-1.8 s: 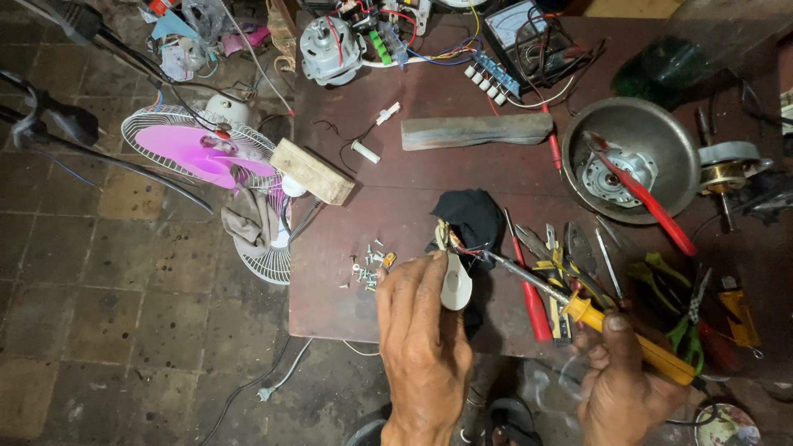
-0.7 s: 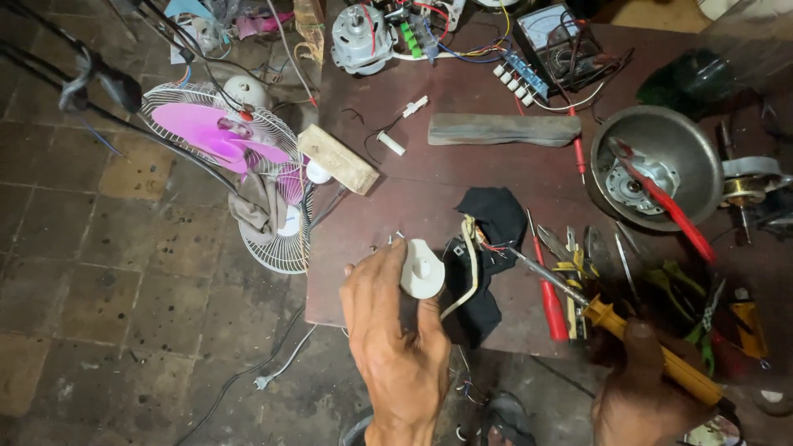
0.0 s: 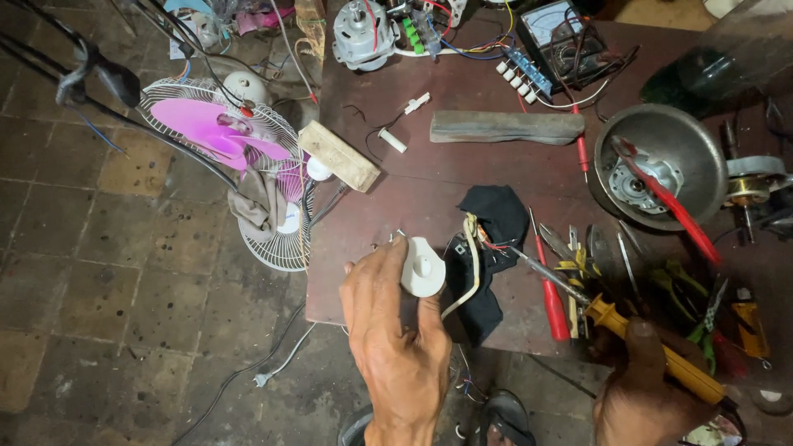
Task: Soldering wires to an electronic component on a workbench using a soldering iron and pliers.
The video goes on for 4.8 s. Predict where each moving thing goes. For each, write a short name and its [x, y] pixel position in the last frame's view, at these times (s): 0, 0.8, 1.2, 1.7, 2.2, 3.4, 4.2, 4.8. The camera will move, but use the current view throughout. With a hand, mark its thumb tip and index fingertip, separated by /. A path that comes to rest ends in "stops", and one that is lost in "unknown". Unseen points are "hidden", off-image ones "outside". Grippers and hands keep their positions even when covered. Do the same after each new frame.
yellow-handled soldering iron: [608, 316] [609, 316] [609, 317] [613, 317] [604, 323] [596, 321] stops
right hand: [638, 317]/[646, 334] [641, 324]/[642, 336] [639, 327]/[642, 336] [642, 328]/[652, 347] [630, 344]/[639, 338] [624, 339]/[634, 337] [632, 344]/[637, 353] [619, 344]/[626, 343]

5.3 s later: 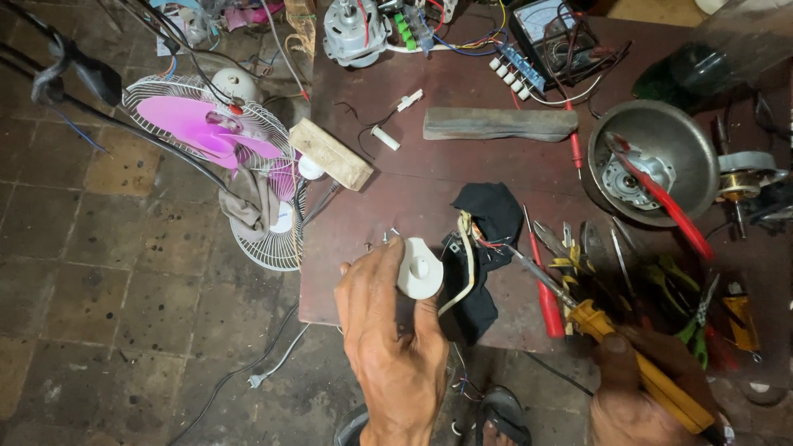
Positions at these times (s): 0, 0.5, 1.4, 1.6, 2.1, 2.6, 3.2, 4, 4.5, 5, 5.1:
yellow-handled soldering iron: [593, 321] [604, 321] [638, 292] [626, 291] [624, 275] [607, 273] [603, 274] [600, 275] [606, 277] [582, 341] [580, 337]
white spool of solder wire: [419, 269] [418, 268] [410, 290] [407, 291] [384, 290] [381, 291] [384, 289] [383, 289] [381, 289] stops
left hand: [421, 286]/[399, 244] [422, 287]/[399, 244] [427, 299]/[390, 264] [420, 303]/[383, 265] [405, 296]/[361, 266] [403, 295]/[359, 265] [403, 295]/[361, 264] [402, 296]/[360, 264] [399, 295]/[357, 264] stops
right hand: [622, 341]/[629, 338] [635, 342]/[643, 340] [676, 287]/[687, 305] [672, 283]/[670, 302] [672, 264]/[670, 292] [652, 262]/[660, 279] [647, 263]/[654, 278] [644, 266]/[649, 277] [652, 271]/[659, 277] [595, 355]/[599, 358] [592, 361]/[595, 363]

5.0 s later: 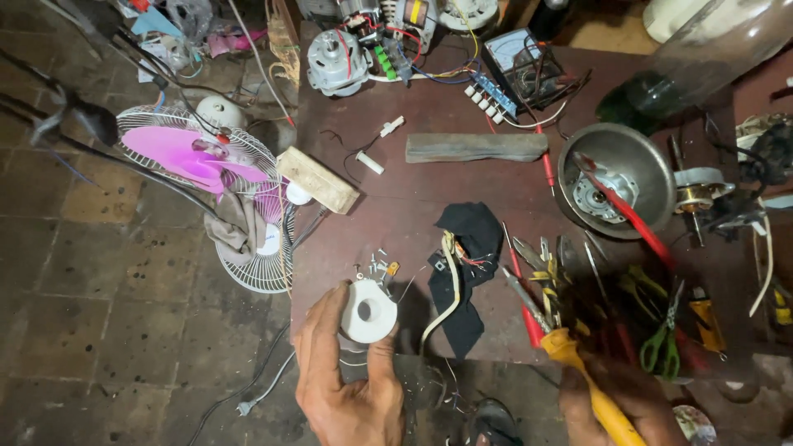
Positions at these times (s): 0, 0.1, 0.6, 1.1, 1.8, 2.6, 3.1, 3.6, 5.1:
yellow-handled soldering iron: [564, 349] [561, 346] [587, 334] [591, 330] [556, 338] [553, 336] [553, 336] [551, 334] [559, 337]
right hand: [576, 362]/[580, 364] [573, 368]/[576, 370] [616, 341]/[615, 349] [628, 334]/[619, 331] [577, 353]/[580, 364] [569, 350]/[571, 368] [569, 358]/[578, 361] [571, 354]/[579, 350] [584, 348]/[586, 358]

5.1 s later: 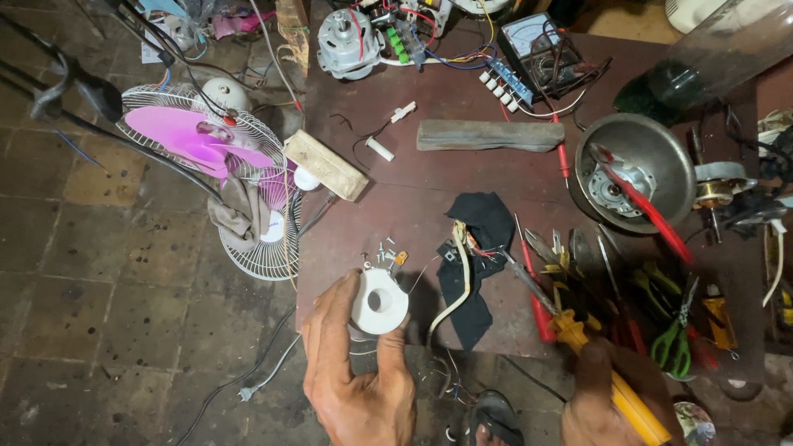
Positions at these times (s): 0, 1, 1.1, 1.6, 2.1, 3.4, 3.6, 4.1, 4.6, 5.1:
yellow-handled soldering iron: [571, 332] [577, 340] [591, 337] [613, 333] [601, 333] [586, 333] [584, 332] [579, 333] stops
white spool of solder wire: [377, 302] [376, 301] [375, 301] [382, 301] [439, 303] [470, 292] [467, 289] [456, 290] stops
left hand: [397, 305]/[356, 276] [396, 304]/[354, 277] [396, 305]/[352, 277] [404, 310]/[359, 276] [457, 313]/[420, 277] [471, 306]/[456, 272] [465, 304]/[457, 269] [461, 303]/[441, 266] stops
right hand: [597, 344]/[598, 354] [608, 348]/[597, 349] [626, 349]/[618, 368] [641, 337]/[650, 339] [632, 332]/[629, 339] [599, 344]/[612, 345] [596, 348]/[611, 348] [588, 359]/[608, 350] [587, 354]/[605, 349] [592, 349]/[610, 349]

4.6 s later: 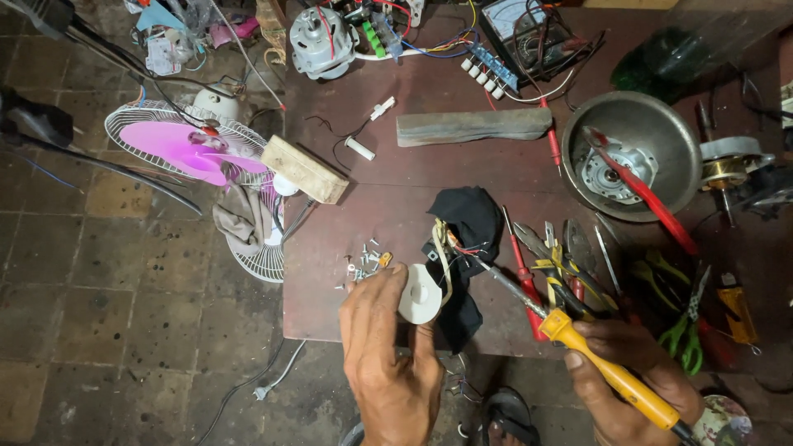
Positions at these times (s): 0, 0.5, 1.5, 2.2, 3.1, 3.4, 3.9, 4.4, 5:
white spool of solder wire: [418, 294] [416, 294] [416, 294] [419, 295] [446, 290] stops
left hand: [424, 308]/[399, 269] [420, 308]/[398, 270] [420, 309]/[396, 271] [426, 307]/[401, 271] [434, 309]/[438, 268] [434, 307]/[440, 267] [427, 317]/[442, 266] [427, 321]/[445, 264] [423, 320]/[437, 266]
right hand: [572, 357]/[590, 351] [578, 350]/[597, 351] [581, 344]/[596, 346] [587, 342]/[602, 339] [578, 345]/[593, 349] stops

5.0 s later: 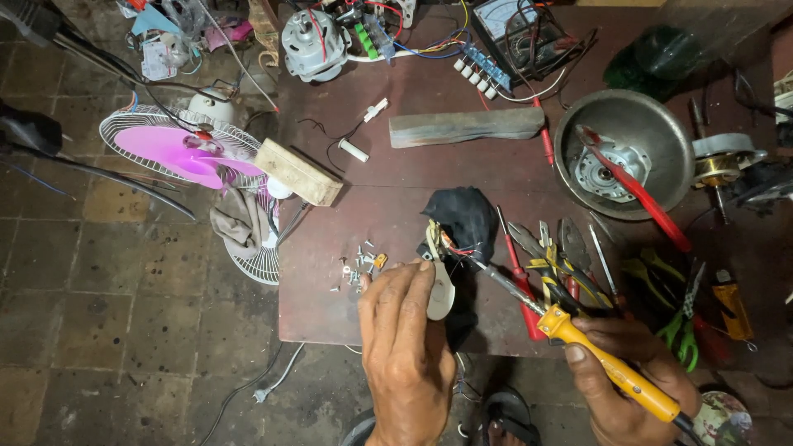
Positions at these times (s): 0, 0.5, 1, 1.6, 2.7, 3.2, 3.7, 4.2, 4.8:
yellow-handled soldering iron: [560, 326] [567, 327] [558, 328] [558, 326] [566, 330] [590, 331] [583, 328] [570, 330] [541, 346]
left hand: [416, 322]/[429, 268] [419, 315]/[425, 269] [420, 311]/[420, 269] [420, 312]/[419, 269] [419, 309]/[418, 268] [420, 311]/[415, 268] [422, 321]/[437, 275] [437, 317]/[435, 276] [431, 317]/[423, 276]
right hand: [577, 345]/[587, 346] [582, 343]/[594, 348] [574, 344]/[584, 349] [573, 346]/[587, 349] [579, 350]/[598, 356] [608, 343]/[604, 351] [595, 341]/[598, 338] [587, 346]/[600, 340] [551, 373]/[570, 369]

